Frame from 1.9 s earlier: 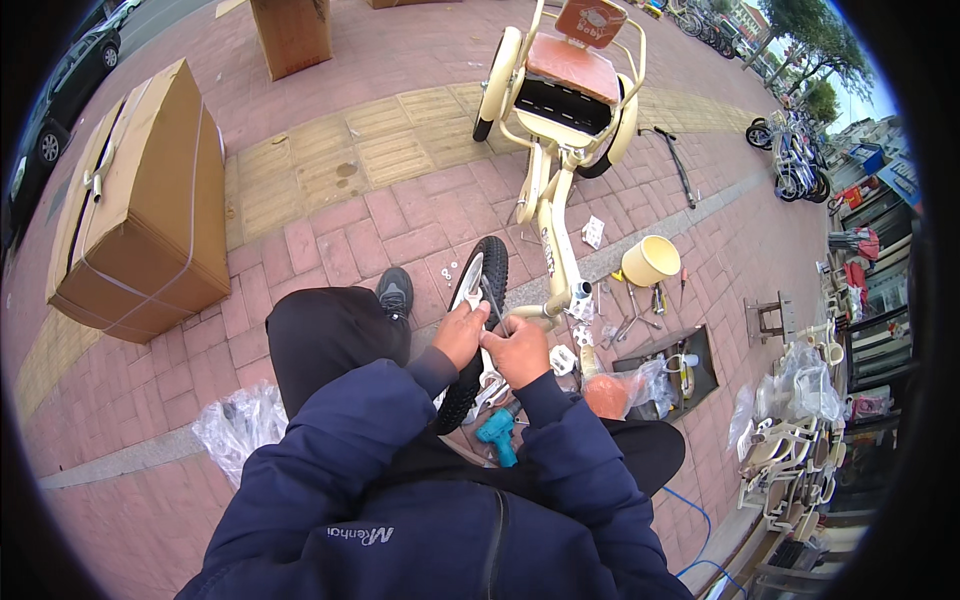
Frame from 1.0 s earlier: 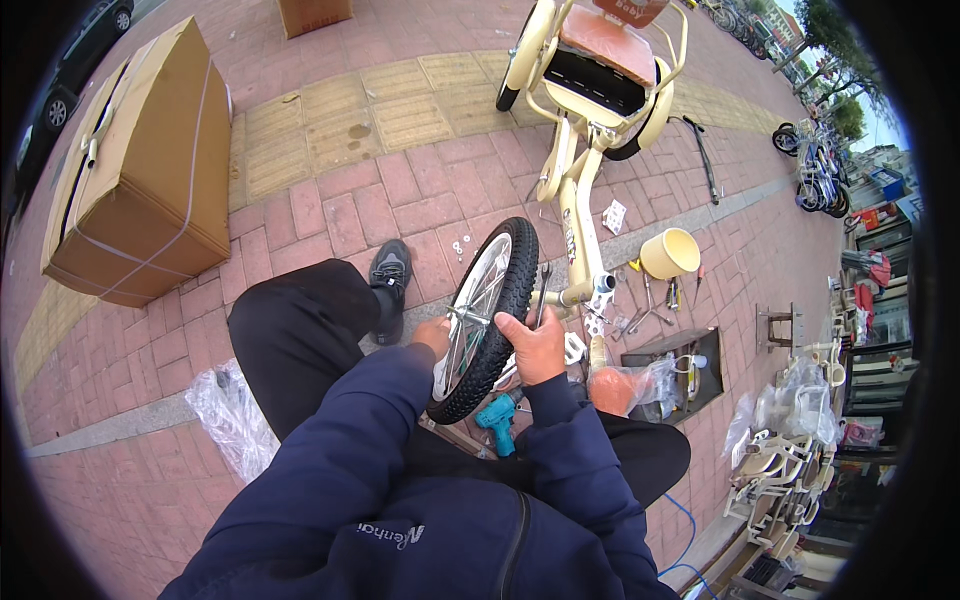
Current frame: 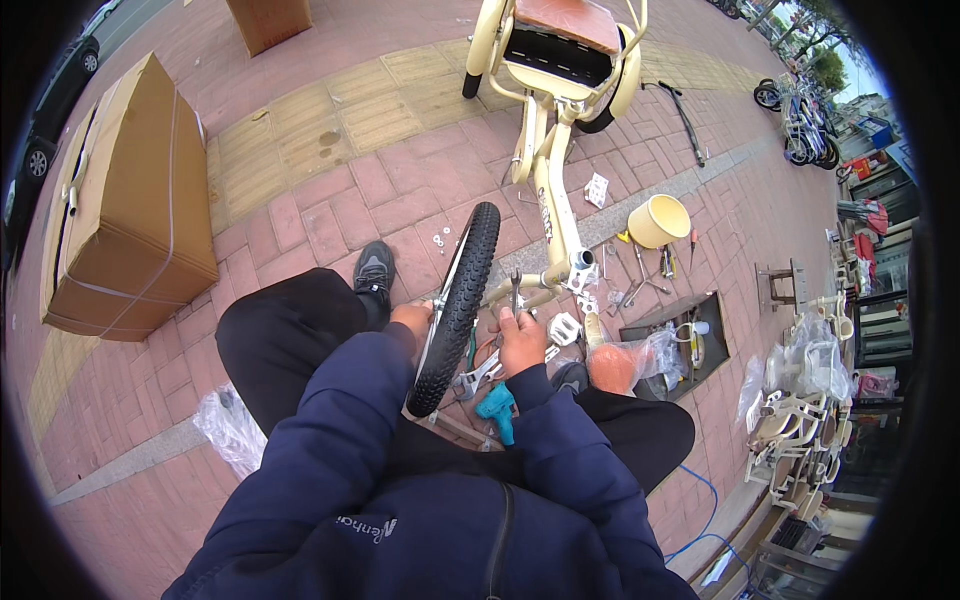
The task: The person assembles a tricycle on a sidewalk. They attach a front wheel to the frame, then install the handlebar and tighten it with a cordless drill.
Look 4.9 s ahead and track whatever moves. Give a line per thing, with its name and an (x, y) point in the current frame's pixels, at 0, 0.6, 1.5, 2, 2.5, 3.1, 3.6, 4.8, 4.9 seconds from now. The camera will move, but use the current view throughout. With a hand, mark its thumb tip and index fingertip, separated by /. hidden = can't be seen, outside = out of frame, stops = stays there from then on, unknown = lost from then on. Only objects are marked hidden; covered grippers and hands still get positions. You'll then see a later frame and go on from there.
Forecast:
spoked wheel with black tire: (453, 309) (440, 307) (435, 306) (422, 312) (458, 312) (472, 314) (530, 337) (575, 351) (561, 335)
cream tricycle frame: (550, 120) (550, 120) (550, 120) (550, 120) (550, 120) (550, 120) (550, 120) (580, 101) (575, 105)
steel wrench: (516, 294) (470, 322) (460, 320) (455, 323) hidden hidden hidden hidden hidden
left hand: (429, 304)/(430, 314) (425, 304)/(434, 310) (426, 312)/(428, 316) (408, 318)/(414, 323) (410, 321)/(404, 330) (426, 315)/(425, 314) (420, 275)/(411, 275) (621, 202)/(600, 194) (618, 209)/(597, 202)
right hand: (498, 311)/(500, 332) (463, 352)/(469, 354) (443, 349)/(453, 346) (443, 335)/(451, 333) (503, 296)/(483, 307) (476, 317)/(481, 311) (586, 420)/(583, 361) (606, 380)/(615, 344) (591, 360)/(600, 330)

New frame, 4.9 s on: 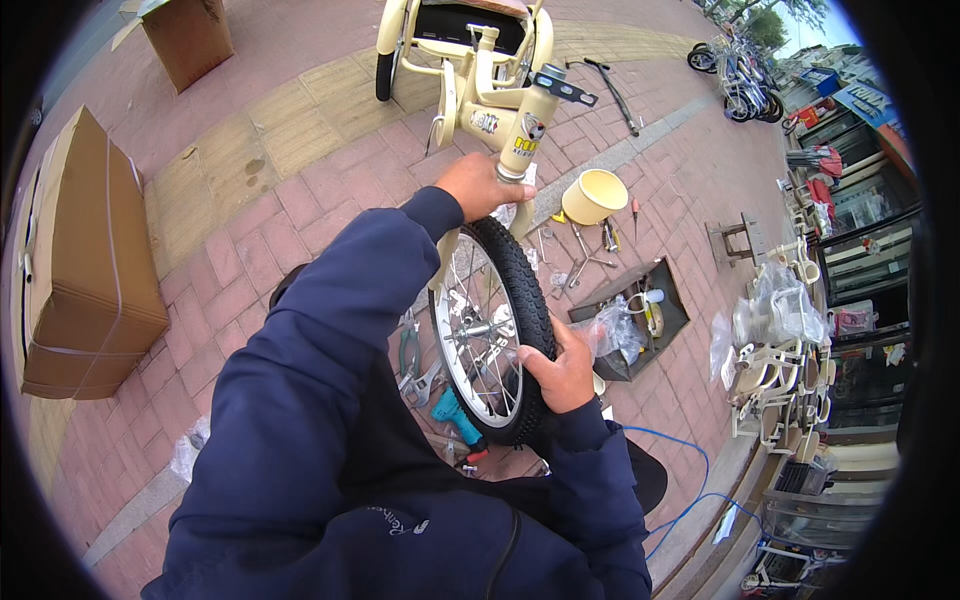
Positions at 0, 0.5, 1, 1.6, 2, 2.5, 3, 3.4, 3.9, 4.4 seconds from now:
spoked wheel with black tire: (490, 330) (473, 317) (469, 310) stops
brake caliper with red cable: hidden hidden hidden hidden hidden hidden (633, 400) (633, 400) (595, 366) (636, 396)
left hand: (531, 192)/(511, 188) (542, 206)/(528, 189) (525, 227)/(499, 214) (477, 217)/(461, 202) (450, 235)/(429, 207) (518, 281)/(512, 262) (504, 319)/(505, 289) (495, 317)/(496, 286) (518, 311)/(517, 286) (535, 351)/(545, 320)
right hand: (524, 351)/(530, 318) (499, 329)/(507, 301) (488, 317)/(495, 298) (532, 301)/(547, 280) (598, 292)/(598, 285) (544, 345)/(554, 346) (484, 312)/(487, 305) (505, 306)/(505, 309) (570, 321)/(573, 337) (814, 340)/(782, 349)

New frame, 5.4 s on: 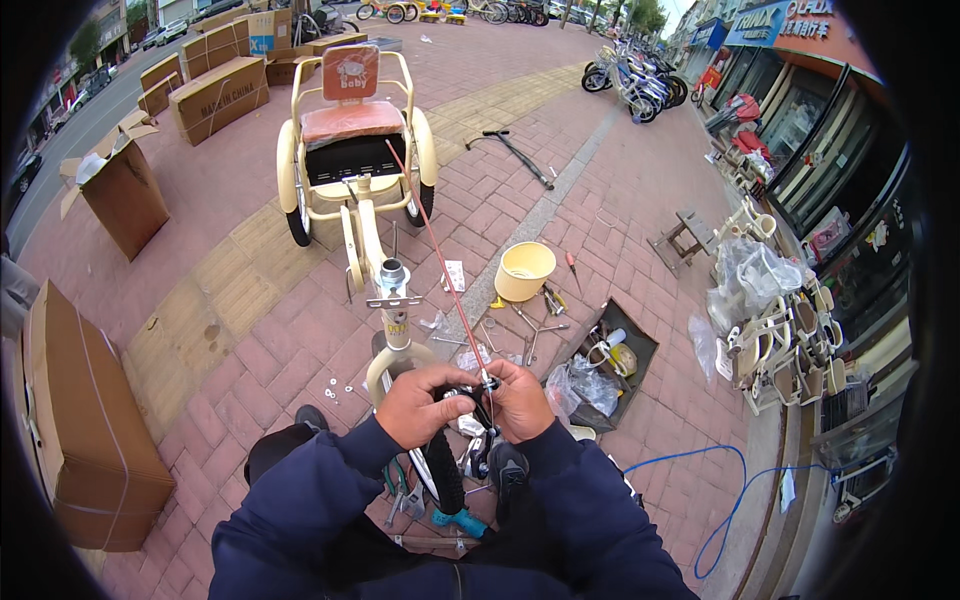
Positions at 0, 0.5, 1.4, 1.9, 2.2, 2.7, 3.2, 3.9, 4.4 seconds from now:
brake caliper with red cable: (480, 393) (496, 402) (490, 415) (489, 415) (491, 416) (496, 421) (498, 422) (507, 431) (448, 381)
left hand: (475, 404)/(474, 382) (487, 382)/(489, 392) (491, 381)/(485, 390) (492, 382)/(482, 393) (493, 385)/(483, 393) (496, 393)/(489, 397) (495, 394)/(490, 396) (499, 433)/(490, 413) (448, 399)/(442, 366)
right hand: (487, 376)/(480, 374) (506, 387)/(499, 380) (511, 380)/(488, 373) (512, 379)/(491, 375) (509, 384)/(493, 378) (508, 383)/(494, 378) (513, 371)/(491, 377) (542, 365)/(532, 371) (465, 373)/(468, 364)

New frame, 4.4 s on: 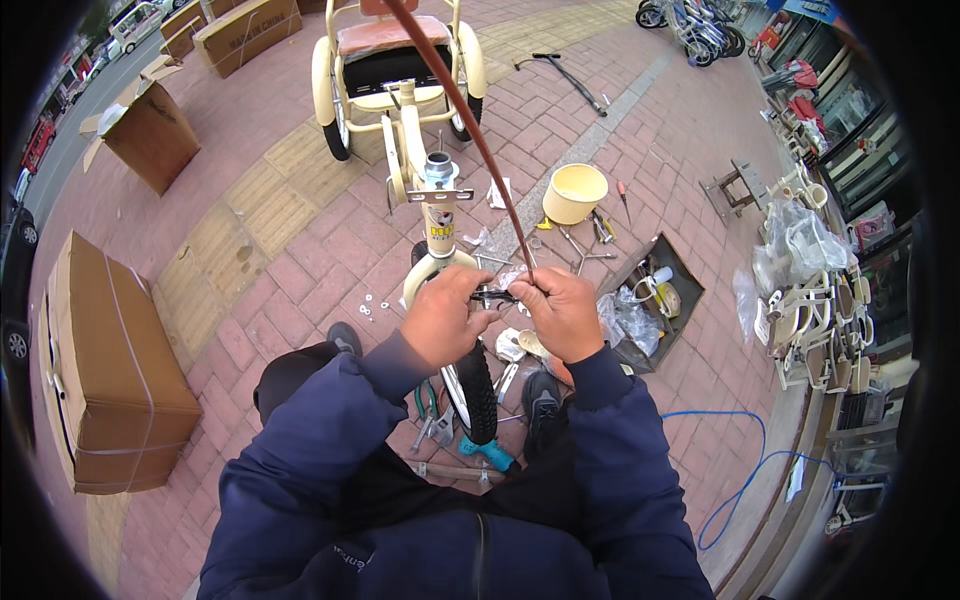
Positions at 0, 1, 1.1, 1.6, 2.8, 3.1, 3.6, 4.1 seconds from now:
brake caliper with red cable: (495, 295) (458, 292) (458, 292) (451, 278) (456, 261) (463, 257) (471, 246) (471, 246)
cream fender with black stay: hidden hidden hidden hidden hidden (546, 349) (546, 349) (588, 367)
left hand: (492, 317)/(488, 280) (456, 311)/(452, 276) (456, 310)/(451, 275) (459, 297)/(435, 245) (455, 273)/(423, 244) (453, 274)/(427, 246) (423, 316)/(392, 318) (455, 369)/(419, 365)
right hand: (513, 289)/(516, 280) (473, 272)/(476, 271) (472, 270)/(475, 270) (466, 253)/(468, 254) (521, 353)/(538, 339) (556, 329)/(570, 327) (558, 345)/(564, 342) (523, 354)/(526, 347)

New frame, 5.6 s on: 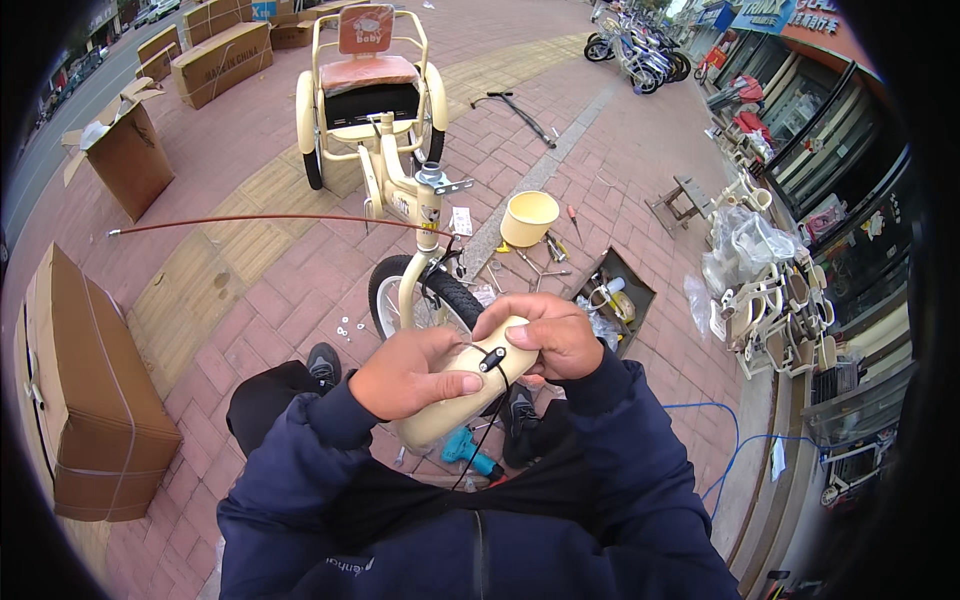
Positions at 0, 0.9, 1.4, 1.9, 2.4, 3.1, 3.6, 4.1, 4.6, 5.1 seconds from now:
cream fender with black stay: (468, 382) (400, 377) (404, 366) (512, 343) (535, 326) (536, 318) (534, 323) (491, 311) (589, 284) (477, 375)
clear plastic sleeve: (442, 417) (402, 413) (408, 407) (484, 371) (496, 343) (490, 329) (470, 336) (394, 326) (198, 344) (237, 353)
left hand: (477, 387)/(472, 361) (429, 358)/(434, 372) (428, 356)/(437, 358) (430, 420)/(441, 374) (407, 361)/(420, 364) (374, 359)/(369, 324) (381, 354)/(379, 348) (314, 342)/(313, 342) (134, 397)/(123, 393) (459, 395)/(482, 374)
right hand: (512, 332)/(477, 333) (448, 313)/(415, 317) (460, 302)/(445, 321) (651, 266)/(623, 263) (674, 286)/(648, 275) (676, 299)/(655, 286) (668, 295)/(646, 289) (633, 297)/(620, 309) (715, 323)/(706, 330) (549, 280)/(503, 295)

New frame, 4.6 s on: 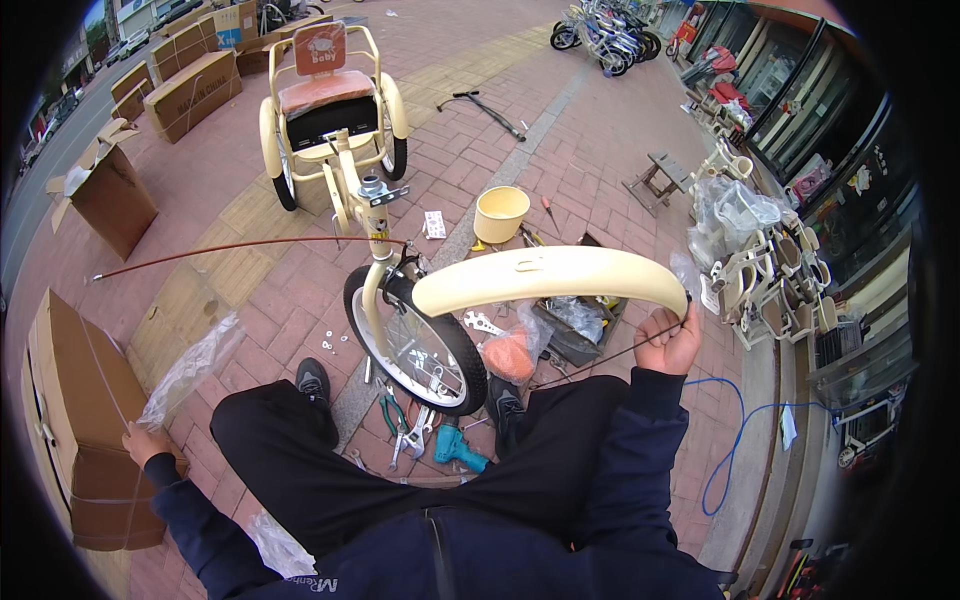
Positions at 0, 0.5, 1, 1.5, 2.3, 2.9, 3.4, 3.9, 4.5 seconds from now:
cream fender with black stay: (547, 273) (412, 367) (297, 350) (300, 356) (325, 350) (348, 359) (349, 374) (370, 421) (402, 392)
clear plastic sleeve: (192, 371) (224, 374) stops
teal cordless drill: (458, 449) (458, 449) (458, 449) (458, 449) (462, 463) (456, 465) (527, 424) (474, 380) (461, 357)
left hand: (136, 425)/(126, 423) (393, 394)/(428, 374) (272, 317)/(293, 324) (278, 339)/(300, 347) (302, 339)/(313, 335) (322, 328)/(339, 324) (315, 333)/(335, 327) (348, 370)/(374, 376) (400, 404)/(406, 394)
right hand: (691, 298)/(680, 307) (477, 275)/(439, 295) (423, 376)/(413, 379) (412, 443)/(413, 449) (472, 479)/(484, 459) (469, 480)/(480, 475) (541, 471)/(497, 446) (443, 431)/(432, 387) (430, 386)/(432, 355)

